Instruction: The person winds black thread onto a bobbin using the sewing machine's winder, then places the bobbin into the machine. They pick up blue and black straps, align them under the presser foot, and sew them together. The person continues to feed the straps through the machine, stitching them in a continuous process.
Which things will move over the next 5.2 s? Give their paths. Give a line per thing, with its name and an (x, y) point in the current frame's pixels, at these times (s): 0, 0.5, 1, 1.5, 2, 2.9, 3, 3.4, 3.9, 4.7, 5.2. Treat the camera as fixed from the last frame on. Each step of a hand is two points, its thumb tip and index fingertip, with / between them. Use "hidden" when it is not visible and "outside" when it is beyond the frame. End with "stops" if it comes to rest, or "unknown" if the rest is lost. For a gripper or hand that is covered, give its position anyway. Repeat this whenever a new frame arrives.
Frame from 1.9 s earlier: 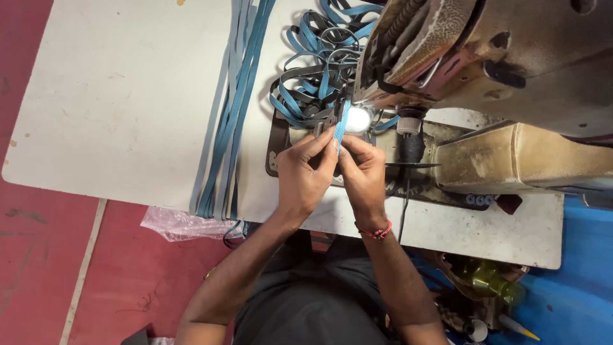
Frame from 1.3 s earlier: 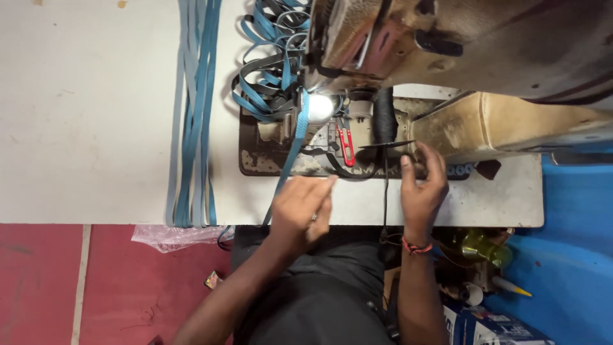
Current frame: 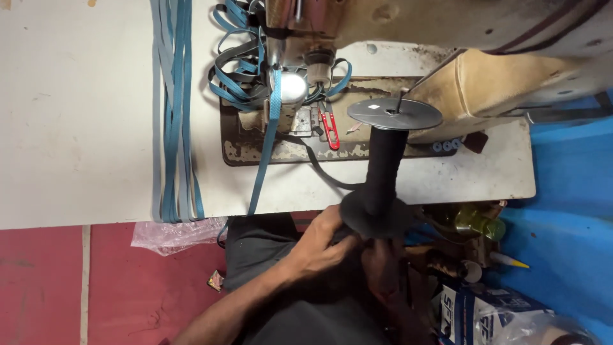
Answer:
spool of black tape: (385, 165) (389, 177) (353, 191) (349, 201) (328, 178) (352, 197) (352, 198) (326, 188) (299, 193) (305, 192) (334, 202)
metal rod with eyelet end: (336, 175) (261, 202) (146, 243) (115, 237) (87, 236) (98, 234) (99, 233) (77, 235) (31, 246) (47, 249) (72, 243)
loose length of black tape: (324, 174) (324, 174) (324, 174) (288, 162) (304, 204) (350, 247) (345, 255) (344, 233) (346, 225) (289, 233) (318, 240)
left hand: (356, 237)/(362, 226) (324, 239)/(332, 219) (231, 243)/(227, 241) (218, 243)/(222, 237) (195, 224)/(190, 228) (223, 227)/(230, 214) (224, 225)/(226, 216) (188, 226)/(197, 220) (162, 237)/(165, 226) (170, 230)/(176, 229) (200, 230)/(219, 217)
right hand: (375, 227)/(376, 214) (329, 248)/(333, 229) (339, 247)/(343, 205) (309, 243)/(314, 237) (308, 251)/(304, 251) (292, 275)/(282, 232) (312, 265)/(297, 227) (377, 250)/(364, 243) (319, 238)/(316, 239) (303, 257)/(297, 215) (262, 261)/(270, 216)

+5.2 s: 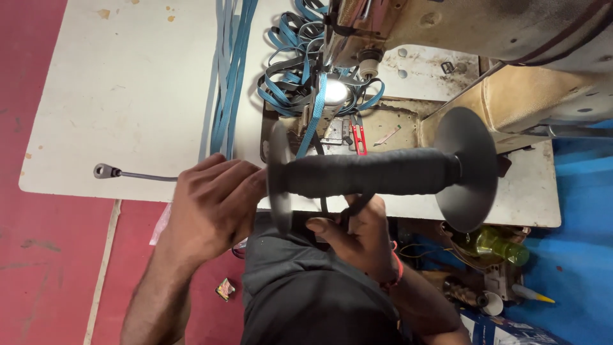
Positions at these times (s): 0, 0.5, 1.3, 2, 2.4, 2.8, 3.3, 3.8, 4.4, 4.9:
spool of black tape: (371, 173) (363, 173) (332, 156) (348, 164) (370, 177) (364, 173) (339, 165) (351, 174) (378, 177) (409, 124)
metal rod with eyelet end: (158, 177) (158, 177) (111, 177) (129, 180) (152, 179) (152, 180) hidden hidden hidden hidden
loose length of black tape: (352, 209) (378, 210) (349, 210) (320, 205) (343, 212) (370, 204) (345, 240) (322, 176) stops
left hand: (253, 187)/(271, 175) (251, 185)/(258, 180) (211, 187)/(212, 180) (231, 184)/(239, 173) (252, 185)/(268, 177) (245, 191)/(261, 178) (227, 187)/(233, 179) (236, 193)/(243, 186) (297, 214)/(302, 202) (383, 166)/(385, 173)
right hand: (302, 221)/(313, 182) (409, 223)/(390, 213) (353, 232)/(348, 219) (345, 220)/(337, 199) (329, 226)/(334, 191) (383, 212)/(376, 189) (338, 250)/(324, 236) (383, 204)/(374, 195) (411, 205)/(398, 193) (449, 202)/(441, 189)

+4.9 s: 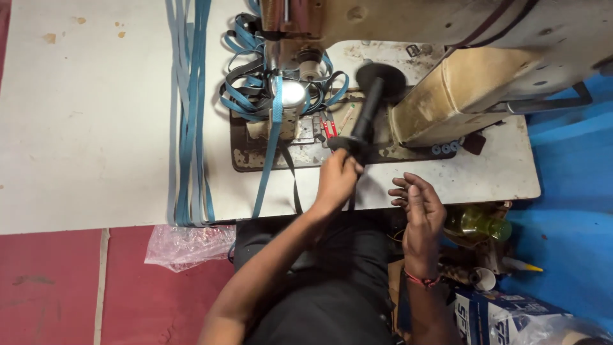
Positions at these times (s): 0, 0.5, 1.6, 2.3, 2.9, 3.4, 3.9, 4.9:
spool of black tape: (368, 113) (379, 99) (395, 90) (397, 79) (374, 67) (345, 71) stops
metal rod with eyelet end: hidden (363, 145) (377, 144) (374, 140) (358, 119) (336, 116) stops
blue strap: (272, 146) (272, 146) (272, 146) (272, 146) (272, 146) (272, 146) (254, 105) (254, 103)
loose length of black tape: (293, 182) (293, 182) (293, 182) (293, 182) (293, 182) (293, 182) (278, 170) (277, 179)
left hand: (350, 158)/(353, 165) (366, 150)/(361, 151) (366, 157)/(361, 149) (351, 156)/(348, 145) (231, 153)/(231, 149) (235, 118)/(237, 115) (259, 107)/(256, 99) (260, 120)/(258, 104)
right hand: (415, 187)/(407, 175) (408, 181)/(401, 170) (377, 187)/(382, 173) (376, 188)/(381, 176) (344, 152)/(350, 137) (310, 143)/(306, 136) (273, 109)/(260, 115) (264, 119)/(256, 115)

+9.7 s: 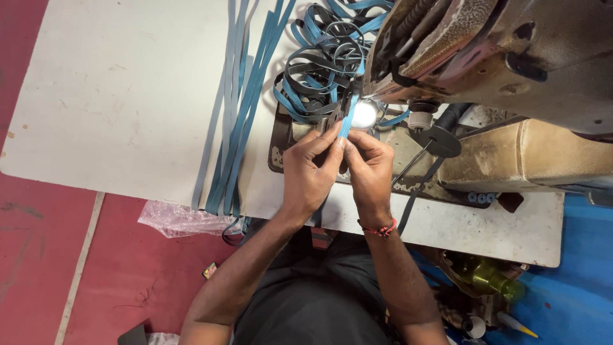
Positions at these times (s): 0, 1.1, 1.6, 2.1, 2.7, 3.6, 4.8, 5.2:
blue strap: (345, 129) (339, 141) (342, 129) (342, 131) (349, 117) (344, 125) (350, 131) (351, 130)
bundle of long blue straps: (239, 107) (228, 95) (224, 73) (227, 77) (222, 62) (221, 77) (225, 90) (225, 90)
loose length of black tape: (321, 206) (327, 188) (329, 180) (329, 182) (333, 170) (331, 176) (328, 210) (327, 209)
left hand: (340, 143)/(340, 118) (245, 85)/(217, 63) (244, 23)/(215, 1) (243, 32)/(224, 9) outside (241, 70)/(224, 44) (349, 135)/(345, 113) (347, 142)/(351, 118)
right hand: (343, 141)/(334, 132) (343, 136)/(332, 131) (342, 132)/(330, 129) (343, 132)/(332, 128) (347, 125)/(335, 121) (344, 127)/(332, 123) (351, 137)/(341, 130) (349, 137)/(339, 130)

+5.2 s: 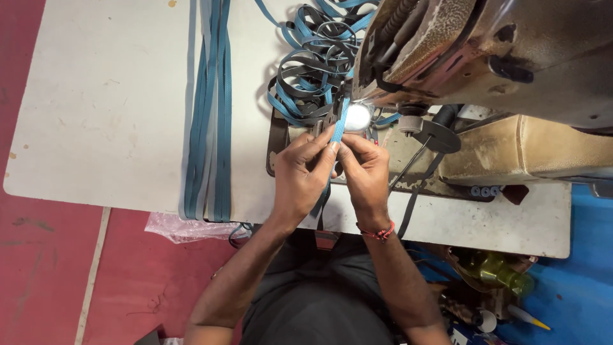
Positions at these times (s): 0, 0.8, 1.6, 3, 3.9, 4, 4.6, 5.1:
blue strap: (338, 136) (333, 143) (339, 121) (350, 59) (350, 59) (350, 59) hidden hidden
blue strap: hidden hidden hidden (211, 75) (263, 150) (257, 154) (279, 141) (327, 151)
loose length of black tape: (321, 216) (320, 207) (319, 213) (321, 182) stops
left hand: (336, 148)/(338, 124) (330, 154)/(331, 129) (332, 135)/(331, 126) (210, 85)/(202, 81) (242, 95)/(252, 82) (218, 71)/(234, 61) (253, 46)/(266, 40) (328, 161)/(328, 145)
right hand: (337, 143)/(327, 136) (336, 146)/(325, 141) (336, 145)/(326, 138) (325, 186)/(325, 173) (298, 219)/(295, 218) (305, 240)/(305, 235) (324, 258)/(327, 256) (361, 177)/(355, 167)

